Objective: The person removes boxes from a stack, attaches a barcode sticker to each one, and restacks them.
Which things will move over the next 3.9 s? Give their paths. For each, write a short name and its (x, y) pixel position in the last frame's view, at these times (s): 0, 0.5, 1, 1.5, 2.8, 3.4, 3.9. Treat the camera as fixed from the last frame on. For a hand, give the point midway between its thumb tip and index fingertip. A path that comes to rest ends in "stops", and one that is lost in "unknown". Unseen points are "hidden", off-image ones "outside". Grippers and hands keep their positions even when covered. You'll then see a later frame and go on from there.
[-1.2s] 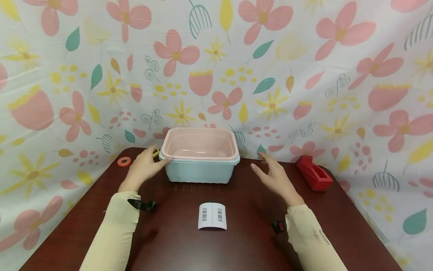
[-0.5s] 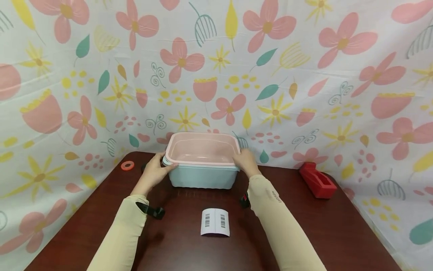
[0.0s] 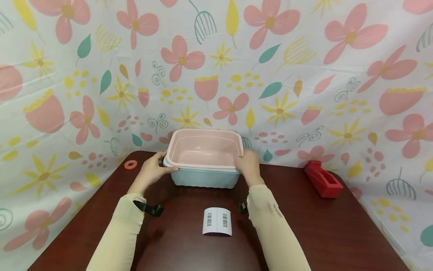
pink plastic bin: (205, 150) (206, 149) (206, 147) (211, 134) (294, 157) (286, 171) (285, 171)
right hand: (247, 158) (248, 155) (249, 147) (261, 135) (343, 160) (332, 171) (336, 168)

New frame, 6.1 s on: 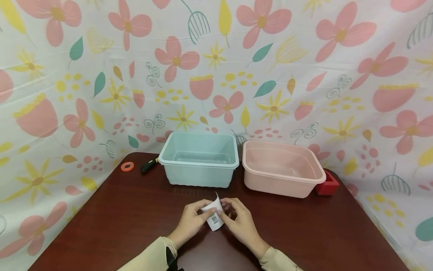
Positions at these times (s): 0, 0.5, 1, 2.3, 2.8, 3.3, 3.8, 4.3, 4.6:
white sticker backing sheet: (214, 212) (217, 218) (218, 219) (220, 216) (221, 215) (227, 237) (225, 241) stops
white barcode sticker: hidden hidden hidden (228, 202) (245, 192) (241, 195) (225, 205) (222, 209) (215, 201)
white barcode sticker: (215, 220) (219, 224) (220, 224) (220, 224) (221, 220) (225, 241) (222, 243) stops
left hand: (223, 207) (227, 211) (227, 213) (222, 209) (223, 209) (231, 221) (222, 201) (221, 202) (214, 197)
right hand: (226, 207) (226, 209) (228, 208) (240, 198) (259, 188) (253, 191) (240, 208) (235, 204) (231, 201)

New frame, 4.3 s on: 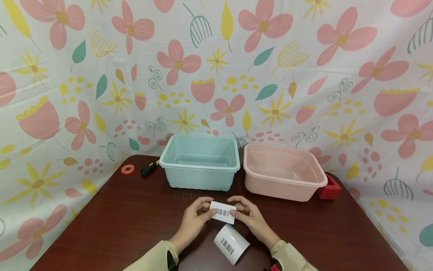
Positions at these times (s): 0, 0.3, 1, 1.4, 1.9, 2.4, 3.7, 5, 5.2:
white barcode sticker: (223, 212) (216, 204) (203, 187) (200, 182) (201, 180) stops
left hand: (222, 206) (215, 200) (201, 186) (198, 180) (199, 177) (200, 175) (199, 175) (196, 182) (201, 190)
right hand: (236, 208) (232, 204) (218, 186) (215, 181) (216, 180) (216, 179) (218, 179) (230, 185) (236, 190)

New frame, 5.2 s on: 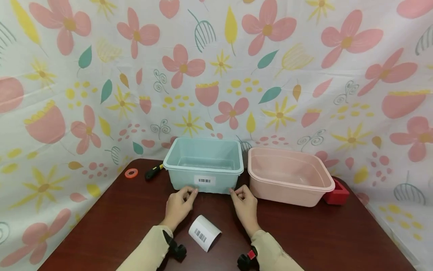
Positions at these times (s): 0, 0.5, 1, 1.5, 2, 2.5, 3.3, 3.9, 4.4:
white sticker backing sheet: (204, 233) (210, 233) (216, 211) (221, 211) (216, 213) (217, 219) (218, 218) (219, 220) (220, 214)
white barcode sticker: (200, 235) (204, 235) (212, 218) (226, 220) (223, 219) (225, 219) hidden hidden (228, 203)
left hand: (205, 192) (219, 214) (217, 200) (223, 207) (223, 211) (225, 217) (227, 218) (228, 218) (225, 214)
right hand: (240, 193) (232, 214) (229, 211) (233, 207) (231, 211) (232, 209) (229, 216) (231, 213) (237, 206)

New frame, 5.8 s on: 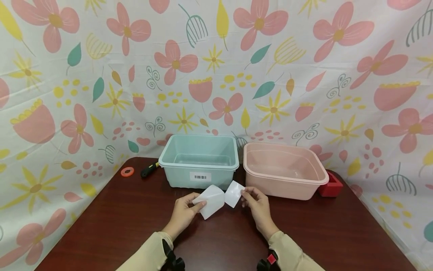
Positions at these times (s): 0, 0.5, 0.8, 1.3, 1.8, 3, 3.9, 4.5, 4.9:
white sticker backing sheet: (210, 201) (209, 201) (209, 201) (203, 201) (197, 198) (196, 204) stops
white barcode sticker: (234, 193) (238, 193) (238, 193) (239, 191) (244, 189) (251, 218) (249, 211) (265, 204) (274, 199)
left hand: (214, 201) (212, 200) (211, 200) (210, 199) (200, 192) (237, 214) (248, 208) (265, 202) (274, 198)
right hand: (249, 191) (254, 190) (254, 190) (255, 189) (259, 187) (268, 213) (267, 207) (283, 205) (292, 200)

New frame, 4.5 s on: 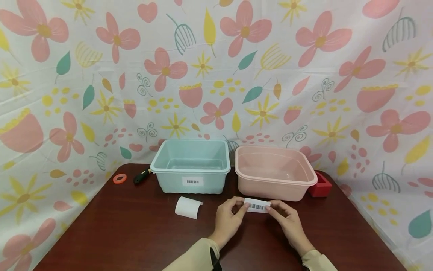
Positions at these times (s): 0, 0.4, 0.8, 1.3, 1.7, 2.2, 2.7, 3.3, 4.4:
white barcode sticker: (256, 205) (265, 200) (271, 198) (275, 197) (274, 194) stops
left hand: (256, 204) (264, 199) (269, 196) (274, 194) (272, 192) (272, 190) (271, 190) (271, 190) (269, 193)
right hand: (274, 206) (282, 201) (287, 198) (292, 196) (291, 192) (291, 191) (292, 192) (292, 192) (292, 196)

